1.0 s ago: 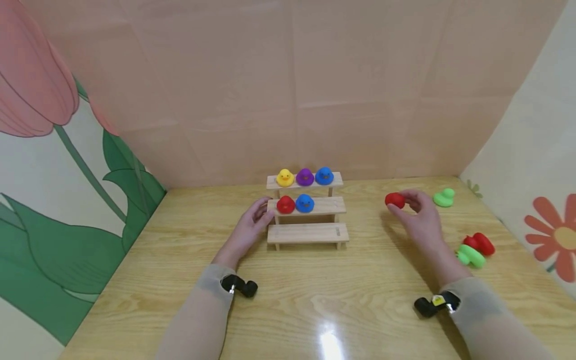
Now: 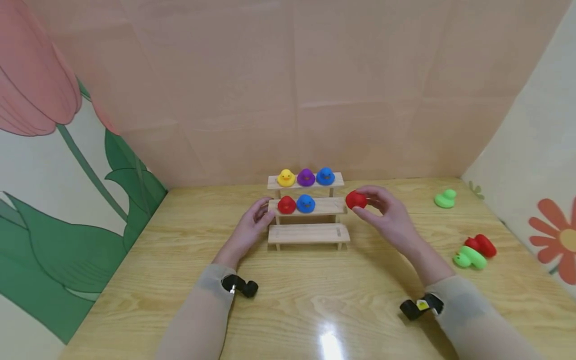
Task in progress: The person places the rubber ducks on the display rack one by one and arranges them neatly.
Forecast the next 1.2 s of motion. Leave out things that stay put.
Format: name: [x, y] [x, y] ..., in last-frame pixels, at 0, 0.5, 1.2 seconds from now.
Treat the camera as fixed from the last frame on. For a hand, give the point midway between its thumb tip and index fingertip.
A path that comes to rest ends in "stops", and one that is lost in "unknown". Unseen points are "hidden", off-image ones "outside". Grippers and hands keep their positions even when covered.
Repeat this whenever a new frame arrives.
red rubber duck: [356, 201] [337, 200] [330, 203]
right hand: [365, 200] [345, 199] [339, 202]

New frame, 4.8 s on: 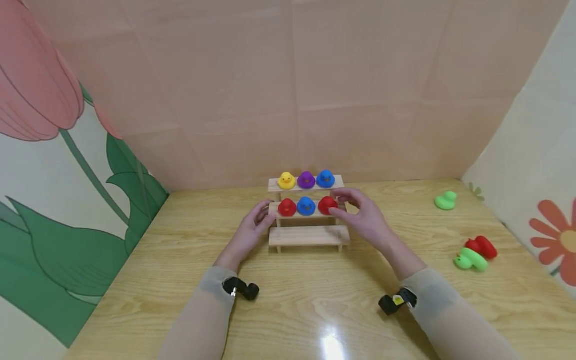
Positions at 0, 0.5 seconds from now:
right hand: [342, 201] [361, 198]

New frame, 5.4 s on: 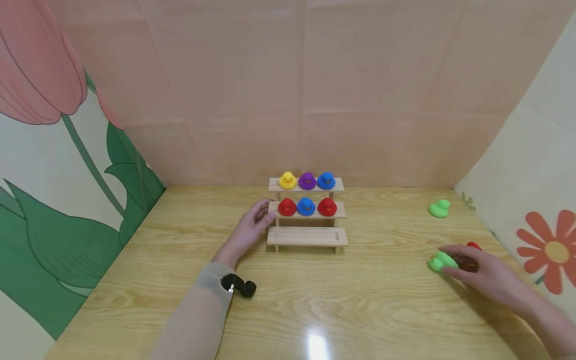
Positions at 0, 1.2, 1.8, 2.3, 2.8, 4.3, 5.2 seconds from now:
green rubber duck: [444, 263] [424, 254] [410, 242] [404, 238] [406, 236] [397, 246] [390, 254]
right hand: [449, 260] [429, 252] [415, 239] [407, 238] [406, 233] [404, 245] [404, 253]

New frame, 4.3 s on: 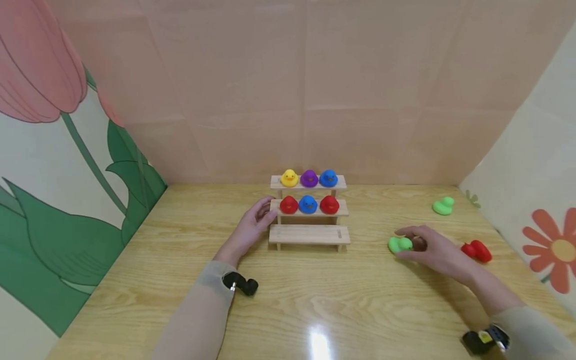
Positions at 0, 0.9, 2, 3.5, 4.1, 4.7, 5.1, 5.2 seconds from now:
green rubber duck: [400, 245] [393, 253] [384, 251] [355, 236] [330, 231] [309, 234] [299, 235] [297, 234]
right hand: [407, 244] [407, 251] [393, 248] [365, 236] [340, 231] [318, 234] [307, 233] [305, 232]

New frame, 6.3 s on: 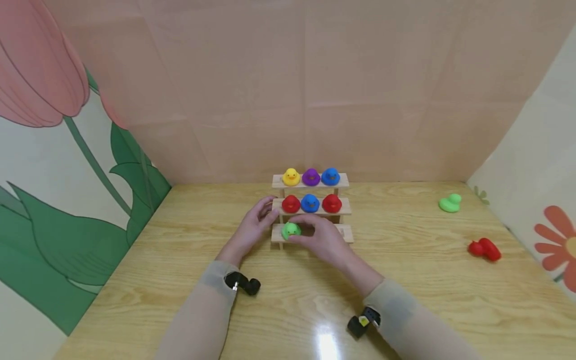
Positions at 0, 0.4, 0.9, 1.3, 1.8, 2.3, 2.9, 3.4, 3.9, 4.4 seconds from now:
right hand: [298, 229] [298, 230] [298, 230] [299, 231] [312, 230] [341, 231] [384, 231] [416, 226] [458, 223] [477, 224]

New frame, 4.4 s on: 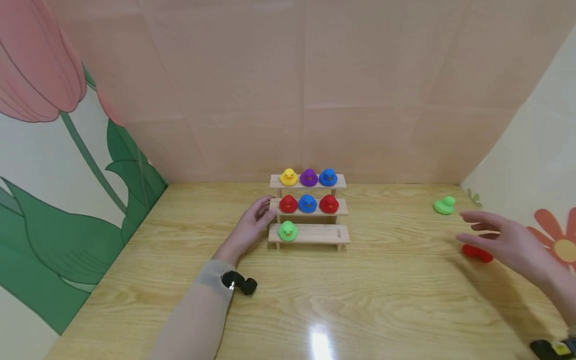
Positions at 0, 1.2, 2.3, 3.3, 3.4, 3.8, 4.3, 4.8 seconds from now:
red rubber duck: [478, 253] [477, 249] [475, 248] [415, 221] [410, 219] [390, 214] [387, 217] [389, 221]
right hand: [470, 226] [480, 244] [477, 245] [418, 222] [412, 219] [393, 211] [392, 212] [394, 218]

